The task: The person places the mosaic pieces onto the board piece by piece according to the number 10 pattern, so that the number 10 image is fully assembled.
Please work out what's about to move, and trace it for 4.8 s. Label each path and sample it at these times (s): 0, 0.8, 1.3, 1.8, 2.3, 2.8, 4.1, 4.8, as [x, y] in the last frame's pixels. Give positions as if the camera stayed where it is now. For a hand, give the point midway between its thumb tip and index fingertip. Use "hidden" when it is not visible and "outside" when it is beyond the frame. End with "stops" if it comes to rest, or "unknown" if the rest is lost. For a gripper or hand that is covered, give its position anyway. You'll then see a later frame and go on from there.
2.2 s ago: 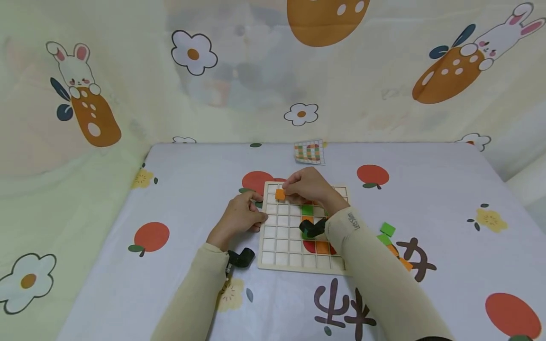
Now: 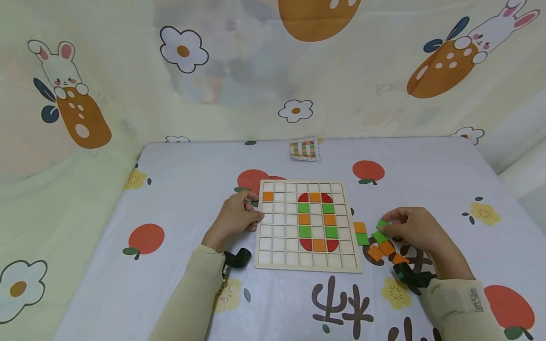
green square tile: [382, 225] [365, 211] [326, 200] [295, 196] [281, 195] stops
right hand: [385, 223] [371, 205] [335, 196] [306, 191] [292, 189] [290, 190] [364, 217] [367, 229]

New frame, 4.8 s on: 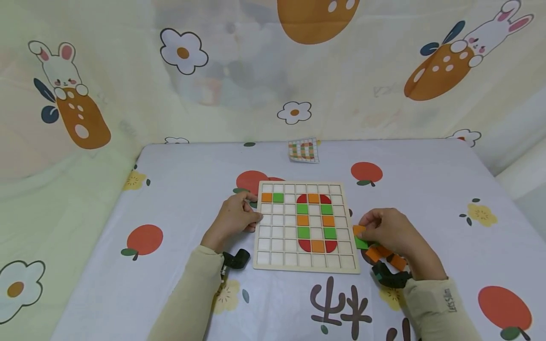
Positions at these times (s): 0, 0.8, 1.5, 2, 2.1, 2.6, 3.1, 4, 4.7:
orange square tile: [359, 230] [319, 208] [280, 206] stops
green square tile: [361, 243] [361, 243] [361, 243] [361, 243] [361, 243] [361, 243] [361, 243] [363, 245] [350, 228]
right hand: [365, 230] [327, 203] [290, 201] [289, 203] [289, 203] [293, 201] [338, 213] [368, 244] [357, 224]

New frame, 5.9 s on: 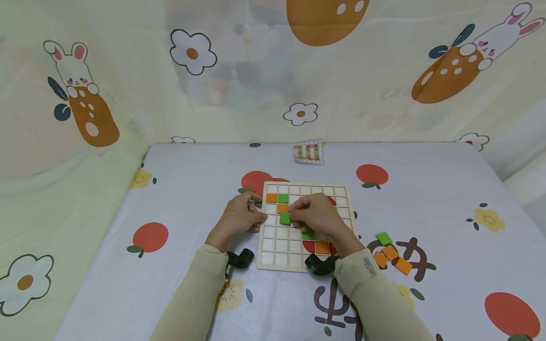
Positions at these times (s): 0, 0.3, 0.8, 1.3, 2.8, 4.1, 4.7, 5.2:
orange square tile: [391, 253] [391, 253] [391, 253] hidden [367, 238] [284, 231] stops
right hand: [297, 213] [294, 213] [299, 212] [368, 230] [374, 235] [296, 224] [295, 226] [303, 221]

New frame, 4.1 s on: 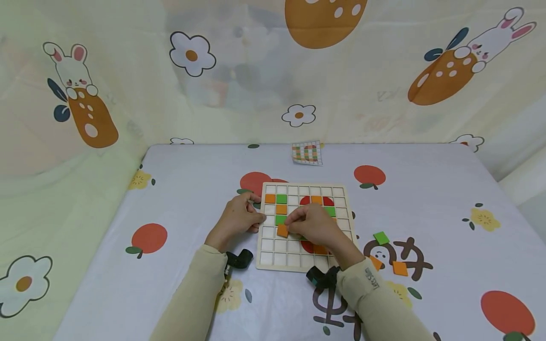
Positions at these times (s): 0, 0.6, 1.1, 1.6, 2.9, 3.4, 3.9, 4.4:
green square tile: [381, 238] [381, 238] [381, 238] hidden [338, 235] [300, 243] [284, 242] [280, 244]
right hand: [295, 225] [294, 226] [301, 221] [370, 224] [347, 228] [311, 236] [295, 236] [291, 238]

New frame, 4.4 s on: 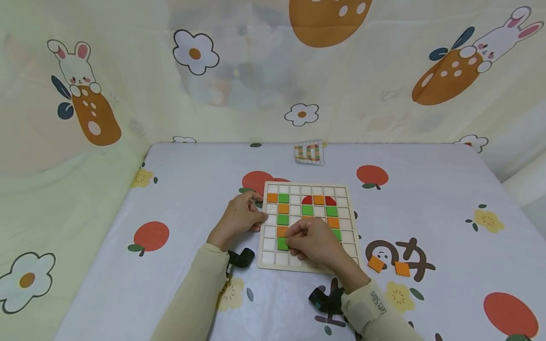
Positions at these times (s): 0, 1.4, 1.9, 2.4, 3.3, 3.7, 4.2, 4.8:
orange square tile: [376, 264] [375, 264] [375, 263] [340, 253] [275, 241] [270, 241] stops
right hand: [293, 238] [378, 252] [379, 259] [347, 248] [286, 235] [282, 235] [281, 235] [290, 231]

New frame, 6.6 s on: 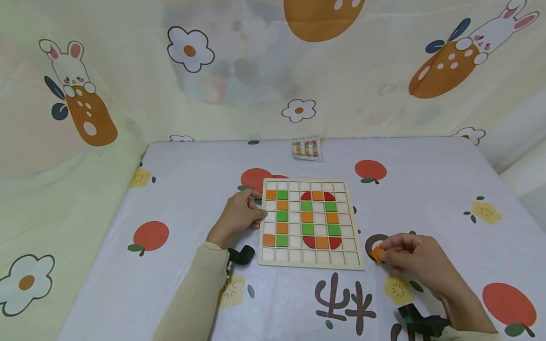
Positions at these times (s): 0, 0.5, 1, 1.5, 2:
orange square tile: [379, 255] [327, 243] [299, 237] [295, 240] [295, 242]
right hand: [383, 249] [334, 236] [309, 231] [304, 233] [303, 234]

